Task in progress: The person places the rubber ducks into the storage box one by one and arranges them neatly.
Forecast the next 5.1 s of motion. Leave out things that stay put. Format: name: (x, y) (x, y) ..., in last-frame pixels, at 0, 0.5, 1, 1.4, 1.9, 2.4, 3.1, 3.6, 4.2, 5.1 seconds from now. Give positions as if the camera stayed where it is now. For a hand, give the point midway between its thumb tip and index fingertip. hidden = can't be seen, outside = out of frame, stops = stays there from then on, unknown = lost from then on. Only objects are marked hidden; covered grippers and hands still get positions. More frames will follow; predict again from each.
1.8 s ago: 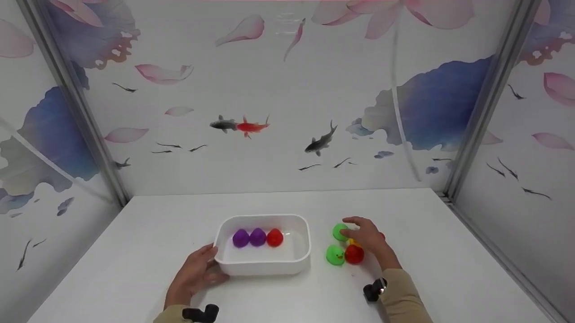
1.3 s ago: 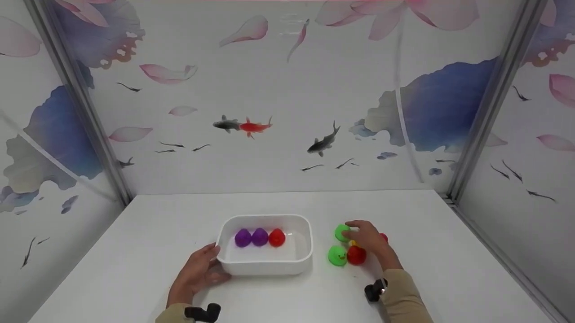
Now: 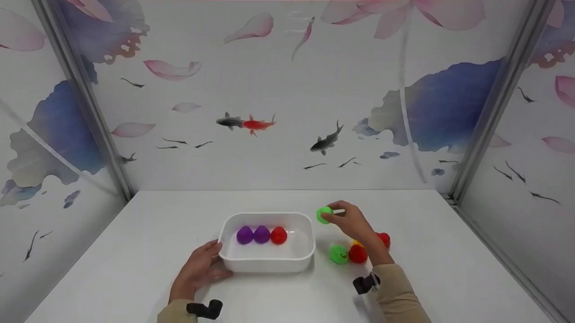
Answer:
green rubber duck: (324, 215) (305, 216) (296, 226) (293, 232) stops
right hand: (327, 212) (308, 214) (297, 224) (296, 230) (297, 232) (298, 232) (319, 219) (355, 210) (380, 217) (386, 235)

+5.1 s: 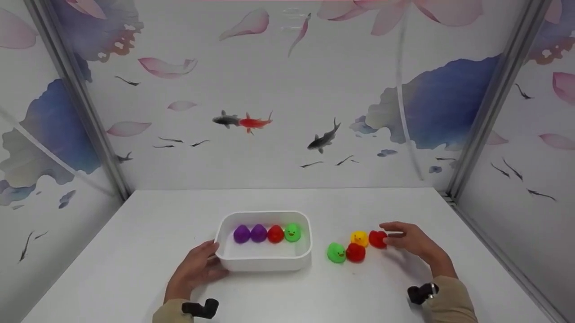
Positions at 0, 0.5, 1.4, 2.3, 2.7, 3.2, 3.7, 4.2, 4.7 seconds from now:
red rubber duck: (378, 240) (378, 239) (378, 227) (353, 208) (334, 202) (304, 208) (273, 220) (252, 228) (242, 243)
right hand: (383, 233) (383, 236) (381, 224) (356, 205) (337, 199) (306, 206) (274, 219) (253, 228) (244, 241)

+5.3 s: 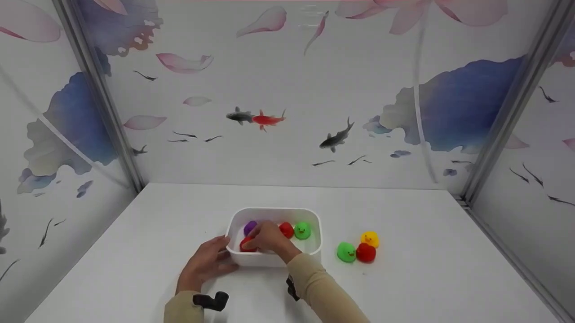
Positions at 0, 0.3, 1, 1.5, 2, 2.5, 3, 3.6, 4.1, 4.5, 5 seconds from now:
yellow rubber duck: (370, 240) (370, 240) (370, 240) (370, 240) (370, 240) (370, 240) (370, 240) (371, 240) (368, 234) (359, 222) (340, 216)
right hand: (250, 243) (250, 242) (276, 232) (318, 220) (359, 207) (375, 216) (372, 225) (372, 235) (371, 229) (362, 219) (343, 212)

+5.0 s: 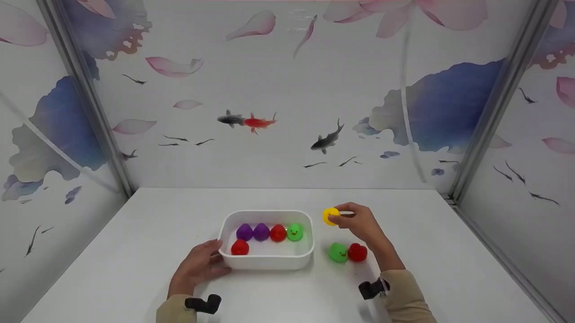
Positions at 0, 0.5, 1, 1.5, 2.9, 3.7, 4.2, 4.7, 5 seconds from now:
yellow rubber duck: (331, 216) (305, 209) (279, 211) (268, 225) (259, 247) stops
right hand: (335, 213) (309, 207) (284, 209) (272, 222) (261, 245) (298, 233) (333, 227) (351, 237) (356, 244)

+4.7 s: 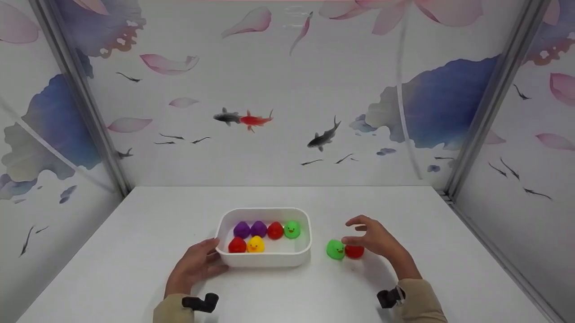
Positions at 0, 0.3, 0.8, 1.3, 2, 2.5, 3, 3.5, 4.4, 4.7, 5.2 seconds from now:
red rubber duck: (354, 250) (354, 250) (354, 249) (354, 246) (333, 226) (303, 219) (280, 230) (274, 241) stops
right hand: (347, 233) (353, 241) (355, 245) (355, 243) (335, 223) (305, 218) (284, 227) (278, 241) (285, 233) (296, 231) (321, 229)

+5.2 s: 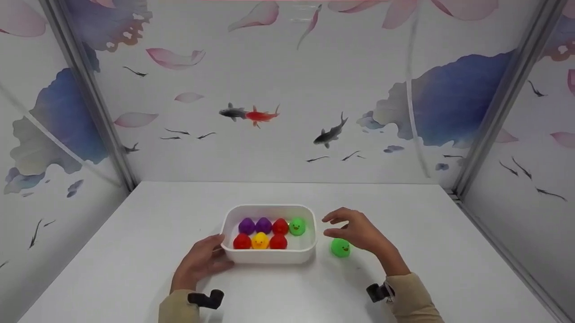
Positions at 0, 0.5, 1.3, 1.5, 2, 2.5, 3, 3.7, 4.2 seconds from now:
green rubber duck: (341, 248) (341, 248) (340, 246) (340, 246) (337, 234) (333, 231) (323, 232) (303, 231) (299, 238)
right hand: (327, 227) (343, 233) (345, 243) (344, 242) (342, 231) (336, 228) (325, 228) (306, 230) (302, 233)

